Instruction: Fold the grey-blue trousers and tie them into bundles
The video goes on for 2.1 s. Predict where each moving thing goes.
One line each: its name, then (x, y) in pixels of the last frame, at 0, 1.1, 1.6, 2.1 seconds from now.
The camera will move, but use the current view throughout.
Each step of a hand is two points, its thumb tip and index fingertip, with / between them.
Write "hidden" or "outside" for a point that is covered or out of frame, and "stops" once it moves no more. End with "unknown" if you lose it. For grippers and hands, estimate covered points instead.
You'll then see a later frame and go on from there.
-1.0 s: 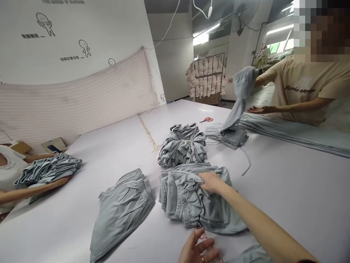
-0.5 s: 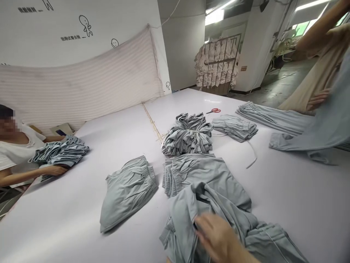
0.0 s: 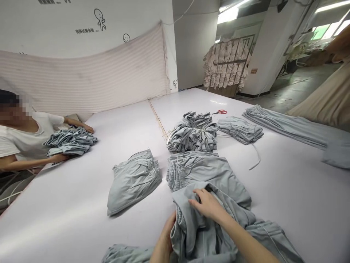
grey-blue trousers batch: (208, 226) outside outside outside
left hand: (182, 203)/(188, 203) outside outside outside
right hand: (191, 198)/(192, 192) (289, 226)/(273, 223) outside outside

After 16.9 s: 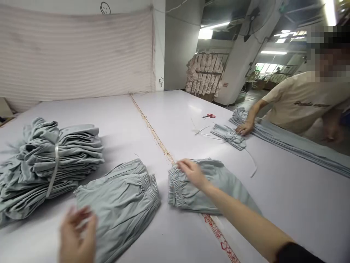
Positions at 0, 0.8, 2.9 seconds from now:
left hand: (112, 214)/(100, 203) (177, 188)/(169, 190) unknown
right hand: (179, 168)/(174, 170) (244, 196)/(246, 195) unknown

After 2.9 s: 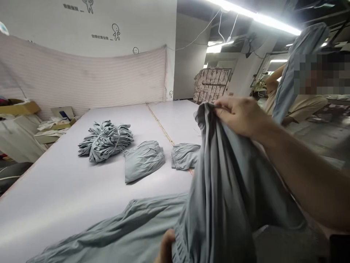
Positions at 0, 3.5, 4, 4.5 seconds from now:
grey-blue trousers batch: (232, 186) (159, 230) (179, 221) (197, 212)
right hand: (215, 112)/(213, 113) (195, 213)/(198, 201) unknown

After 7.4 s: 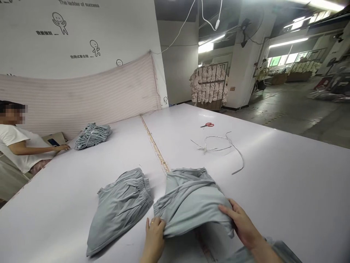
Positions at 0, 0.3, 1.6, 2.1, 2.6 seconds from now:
grey-blue trousers batch: (191, 205) (183, 234) (175, 247) hidden hidden
left hand: (157, 238)/(166, 229) (138, 239)/(142, 224) (95, 237)/(104, 227) unknown
right hand: (220, 203)/(217, 200) (217, 180)/(217, 179) (243, 197)/(246, 189) outside outside

